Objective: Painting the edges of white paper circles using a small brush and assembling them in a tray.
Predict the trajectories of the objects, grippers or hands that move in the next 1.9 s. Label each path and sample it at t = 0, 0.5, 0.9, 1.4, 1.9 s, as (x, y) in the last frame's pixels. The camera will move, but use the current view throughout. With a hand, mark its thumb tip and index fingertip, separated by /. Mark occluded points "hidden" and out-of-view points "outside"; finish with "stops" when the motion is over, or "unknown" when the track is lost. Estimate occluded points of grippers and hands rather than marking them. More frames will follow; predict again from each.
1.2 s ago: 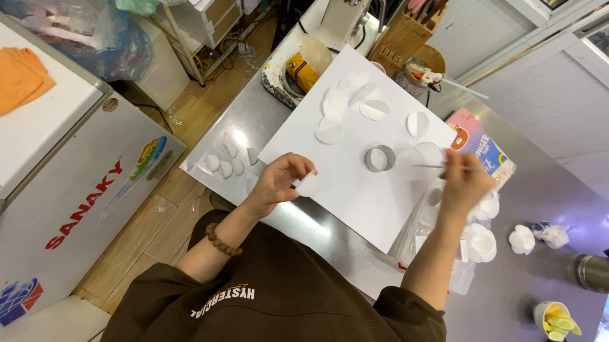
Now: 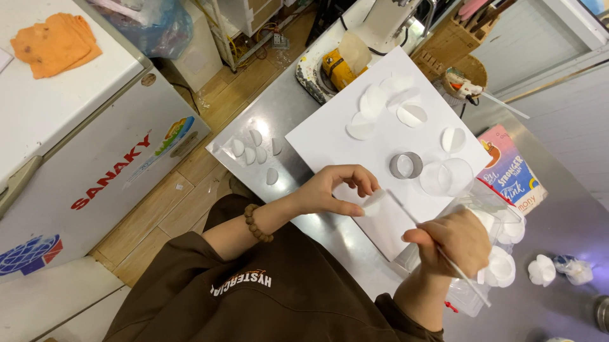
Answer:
small thin paintbrush: (439, 249) (482, 187) (466, 226) (439, 219) (434, 227)
white paper circle: (377, 202) (342, 187) (364, 195) (371, 200) (371, 197)
left hand: (359, 215)/(366, 196) (356, 205)/(355, 188) (360, 207)/(370, 183) (363, 213)/(388, 175) (362, 211)/(388, 173)
right hand: (399, 230)/(422, 226) (466, 178)/(470, 179) (455, 217)/(443, 208) (418, 205)/(412, 199) (410, 216)/(404, 217)

